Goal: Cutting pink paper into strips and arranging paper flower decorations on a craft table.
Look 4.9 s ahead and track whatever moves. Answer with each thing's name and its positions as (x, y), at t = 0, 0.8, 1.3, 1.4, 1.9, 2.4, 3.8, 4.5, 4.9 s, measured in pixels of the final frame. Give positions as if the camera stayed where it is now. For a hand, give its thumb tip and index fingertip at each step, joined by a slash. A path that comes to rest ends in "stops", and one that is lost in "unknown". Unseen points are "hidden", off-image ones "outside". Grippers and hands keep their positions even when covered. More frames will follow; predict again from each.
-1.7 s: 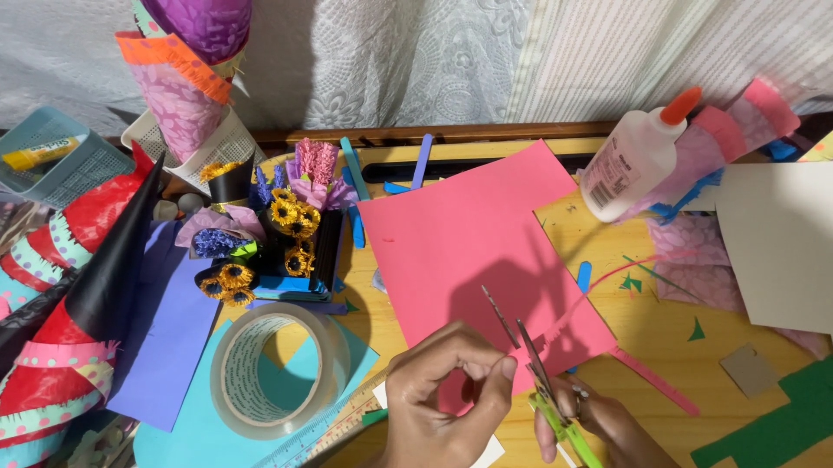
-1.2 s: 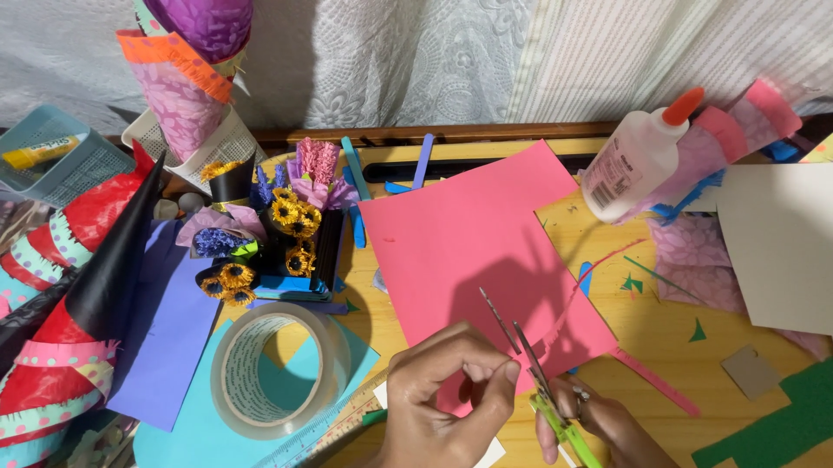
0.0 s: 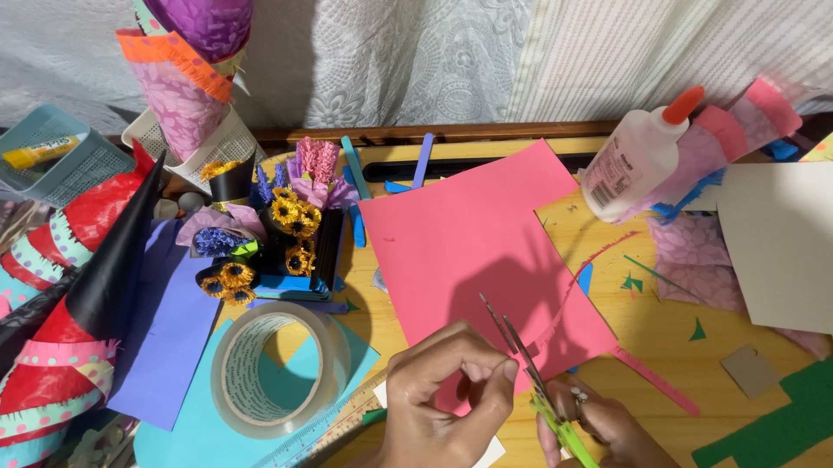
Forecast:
fringed pink paper strip: (568, 292) (556, 288) (561, 286) (564, 286) (565, 284) (552, 283) (556, 281) (534, 281) (536, 282)
left hand: (512, 363)/(505, 391) (513, 358)/(506, 382) (507, 353)/(500, 381) (509, 355)/(503, 383) (510, 352)/(498, 381) (513, 353)/(504, 379) (511, 351)/(509, 370) (502, 344)/(501, 363) (507, 346)/(506, 366)
right hand: (555, 426)/(566, 437) (559, 388)/(560, 433) (565, 394)/(567, 418) (560, 395)/(568, 417) (565, 395)/(568, 420) (557, 404)/(557, 430) (566, 396)/(572, 417) (568, 392)/(570, 419) (552, 460)/(568, 431)

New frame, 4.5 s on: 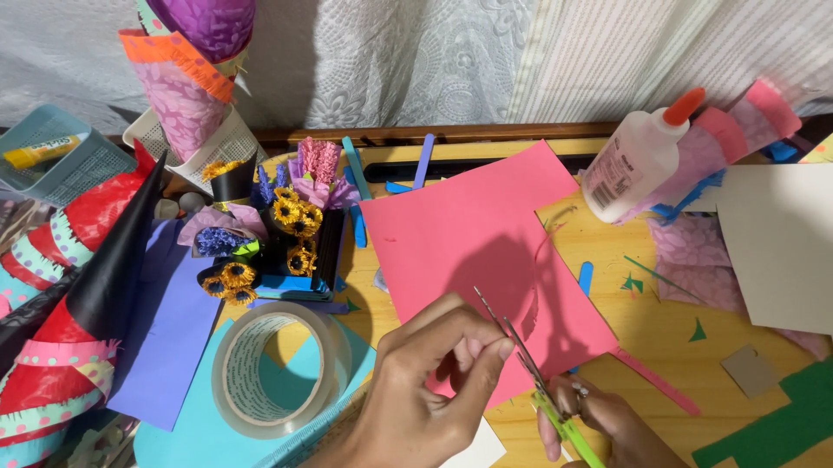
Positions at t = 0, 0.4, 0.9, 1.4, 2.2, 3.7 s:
green-handled scissors: (543, 394) (543, 393) (538, 400) (536, 410) (541, 412) (532, 436)
fringed pink paper strip: (536, 279) (539, 280) (520, 317) (560, 287) (540, 351) (548, 322)
left hand: (505, 341)/(504, 360) (509, 344)/(509, 364) (445, 322)/(501, 249) (505, 378)/(551, 336) (507, 390)/(526, 387) (498, 421)/(517, 404)
right hand: (568, 391)/(571, 418) (553, 459)/(569, 429) (557, 400)/(570, 435) (554, 418)/(580, 434) (565, 422)/(564, 438) (555, 443)/(545, 439)

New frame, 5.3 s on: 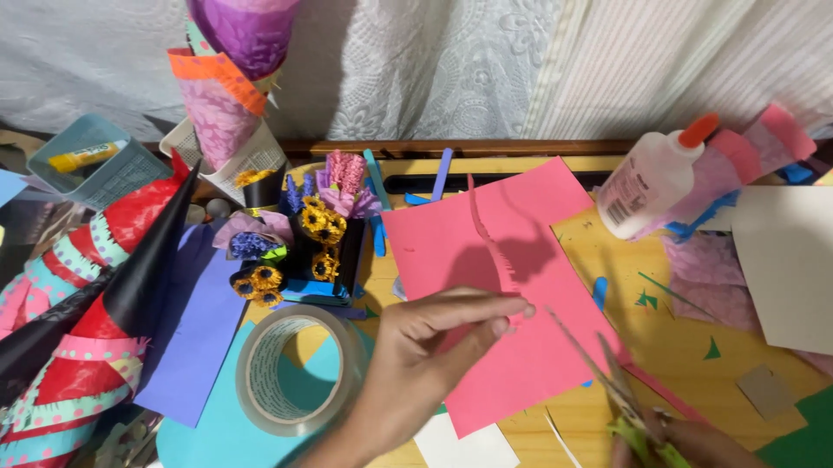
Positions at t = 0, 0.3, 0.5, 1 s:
green-handled scissors: (625, 409) (696, 361) (707, 302) (685, 269)
fringed pink paper strip: (495, 254) (523, 274) (556, 304) (582, 279)
left hand: (510, 327)/(526, 307) (527, 354)/(537, 320) (539, 370)/(508, 333) (543, 367)/(542, 348)
right hand: (632, 429)/(618, 455) (669, 432)/(643, 392) (641, 362)/(606, 351) (576, 335)/(608, 330)

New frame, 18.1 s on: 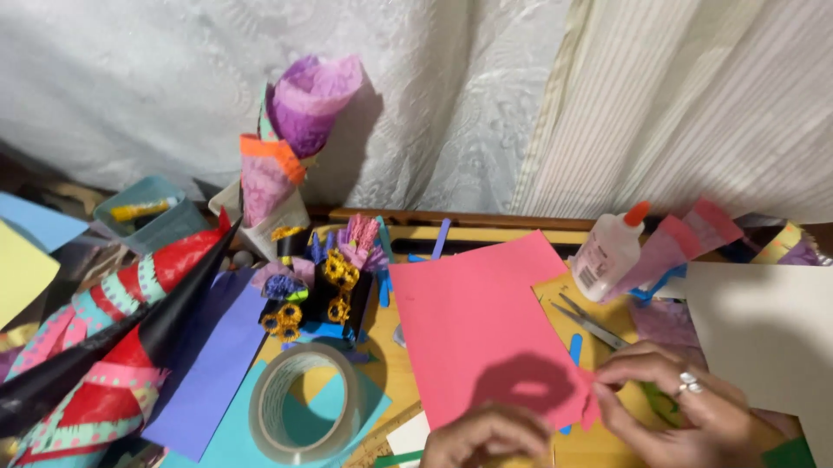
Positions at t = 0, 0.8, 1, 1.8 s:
fringed pink paper strip: (590, 400) (558, 388) (558, 398) (555, 400)
left hand: (526, 466)/(543, 455) (562, 400)/(552, 379) (558, 399)/(540, 384) (550, 401)/(554, 387)
right hand: (593, 387)/(596, 376) (554, 395)/(562, 385) (552, 392)/(558, 383) (554, 410)/(557, 387)

